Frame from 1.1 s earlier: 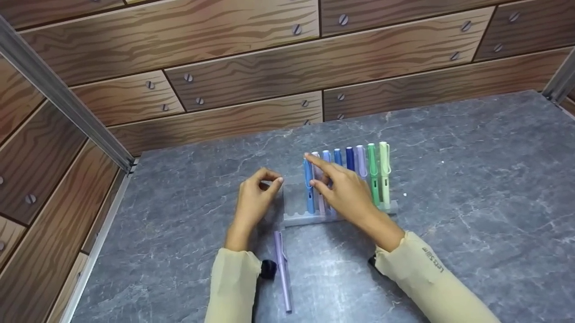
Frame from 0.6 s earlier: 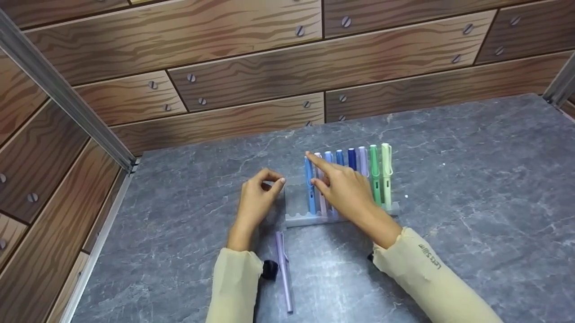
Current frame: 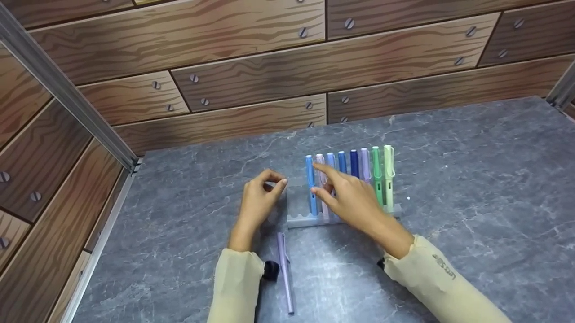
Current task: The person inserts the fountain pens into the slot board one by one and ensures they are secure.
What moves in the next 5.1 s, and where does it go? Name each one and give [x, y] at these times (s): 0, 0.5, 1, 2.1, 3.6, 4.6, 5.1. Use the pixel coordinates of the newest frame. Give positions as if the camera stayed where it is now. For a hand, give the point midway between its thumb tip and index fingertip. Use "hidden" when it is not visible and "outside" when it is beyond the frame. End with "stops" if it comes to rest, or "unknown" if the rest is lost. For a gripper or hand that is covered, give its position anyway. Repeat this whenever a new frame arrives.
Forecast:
purple fountain pen: [286, 273] [286, 273] [286, 273] [284, 273] [299, 255] [307, 213] [305, 192]
right hand: [319, 182] [303, 215] [297, 246] [295, 251] [302, 231] [311, 195] [311, 178]

